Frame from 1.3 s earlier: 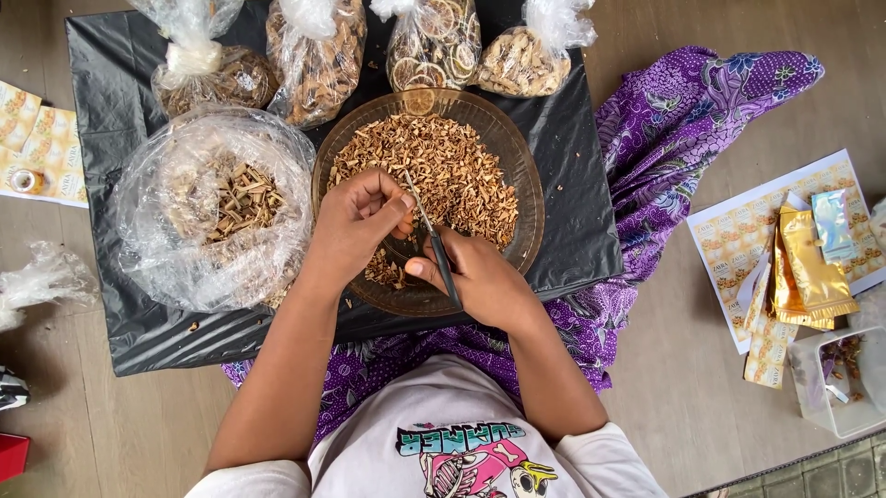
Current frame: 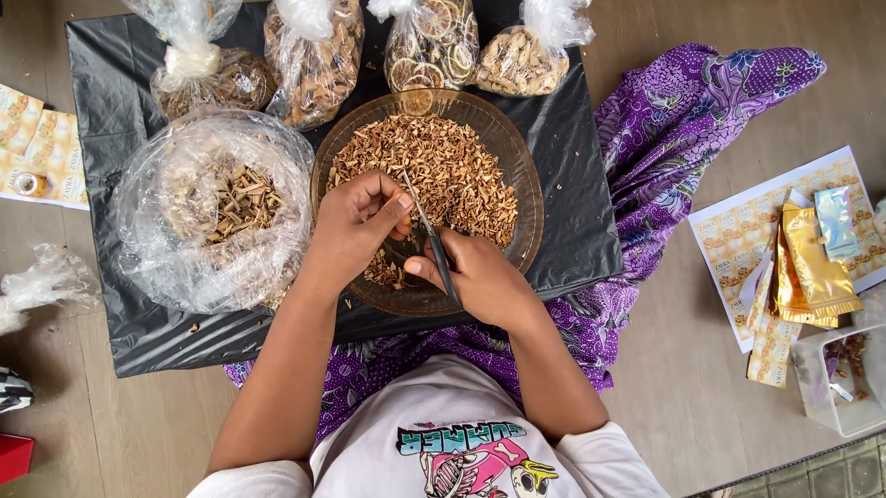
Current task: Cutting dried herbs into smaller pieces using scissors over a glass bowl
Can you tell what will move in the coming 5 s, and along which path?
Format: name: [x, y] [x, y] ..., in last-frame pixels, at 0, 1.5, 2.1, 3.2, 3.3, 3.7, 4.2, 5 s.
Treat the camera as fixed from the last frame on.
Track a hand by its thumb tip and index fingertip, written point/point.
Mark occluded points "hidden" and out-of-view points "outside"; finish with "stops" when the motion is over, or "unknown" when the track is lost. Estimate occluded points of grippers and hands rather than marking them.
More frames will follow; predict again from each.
dried herb stalk piece: hidden hidden hidden hidden hidden [238, 184] [234, 183] [418, 204]
left hand: [404, 197]/[406, 209] [403, 198]/[402, 218] [385, 189]/[385, 181] [239, 196]/[241, 188] [233, 195]/[241, 189] [234, 190]/[232, 155] [232, 195]/[229, 129] [422, 209]/[408, 181]
right hand: [413, 264]/[434, 272] [413, 272]/[439, 281] [414, 258]/[430, 255] [410, 263]/[423, 262] [410, 264]/[423, 262] [412, 265]/[425, 262] [410, 266]/[423, 261] [414, 281]/[425, 248]

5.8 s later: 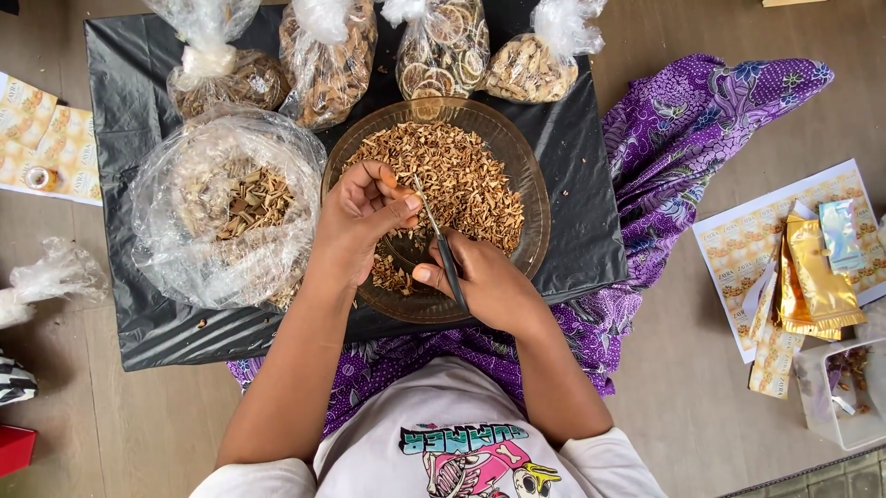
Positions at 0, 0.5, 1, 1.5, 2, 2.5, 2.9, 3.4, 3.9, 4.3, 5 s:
left hand: [415, 200]/[395, 188] [419, 193]/[414, 187] [408, 198]/[414, 207] [417, 201]/[420, 213] [408, 194]/[414, 205] [412, 194]/[415, 205] [412, 192]/[416, 206] [414, 188]/[416, 204] stops
right hand: [422, 267]/[438, 268] [429, 247]/[445, 263] [426, 251]/[441, 273] stops

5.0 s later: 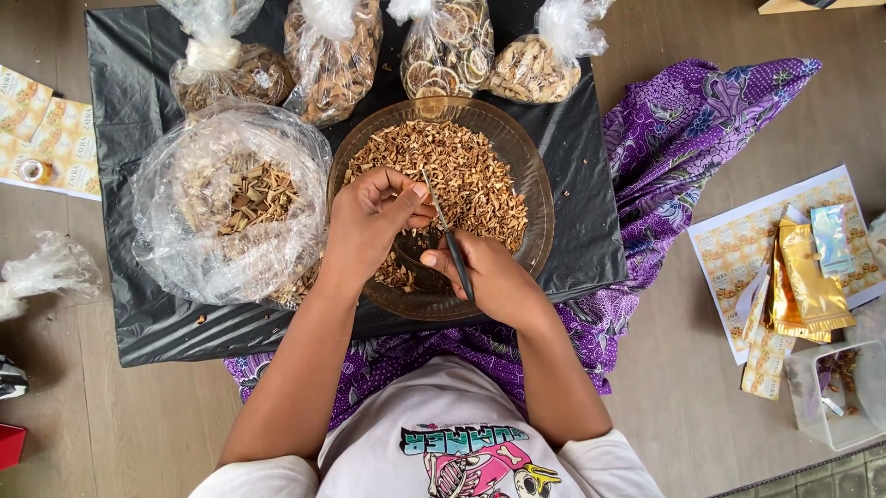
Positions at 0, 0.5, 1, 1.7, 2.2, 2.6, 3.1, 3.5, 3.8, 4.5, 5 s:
left hand: [421, 190]/[420, 197] [426, 194]/[423, 202] [422, 193]/[424, 201] [422, 189]/[426, 199] [420, 190]/[425, 188] [308, 164]/[310, 154] [270, 236]/[267, 182] [257, 193]/[271, 178] [248, 194]/[264, 162] [245, 206]/[265, 203] [267, 194]/[268, 178]
right hand: [431, 253]/[443, 269] [432, 256]/[442, 270] [430, 259]/[442, 273] [431, 256]/[443, 270] [430, 250]/[442, 265] [427, 248]/[437, 259] stops

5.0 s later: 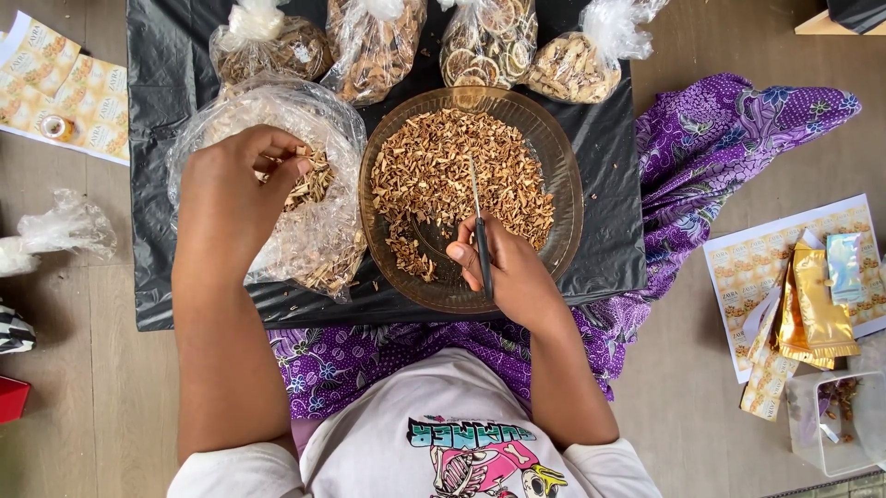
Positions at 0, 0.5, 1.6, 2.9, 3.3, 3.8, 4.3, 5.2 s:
dried herb stalk piece: [305, 155] [300, 146] [324, 135] [468, 178] [467, 182] [467, 192] [461, 183] [458, 182]
left hand: [297, 168]/[300, 153] [296, 161]/[292, 148] [315, 136]/[319, 125] [466, 186]/[463, 176] [462, 187]/[460, 182] [460, 197]/[461, 195] [453, 184]/[454, 183] [455, 183]/[450, 177]

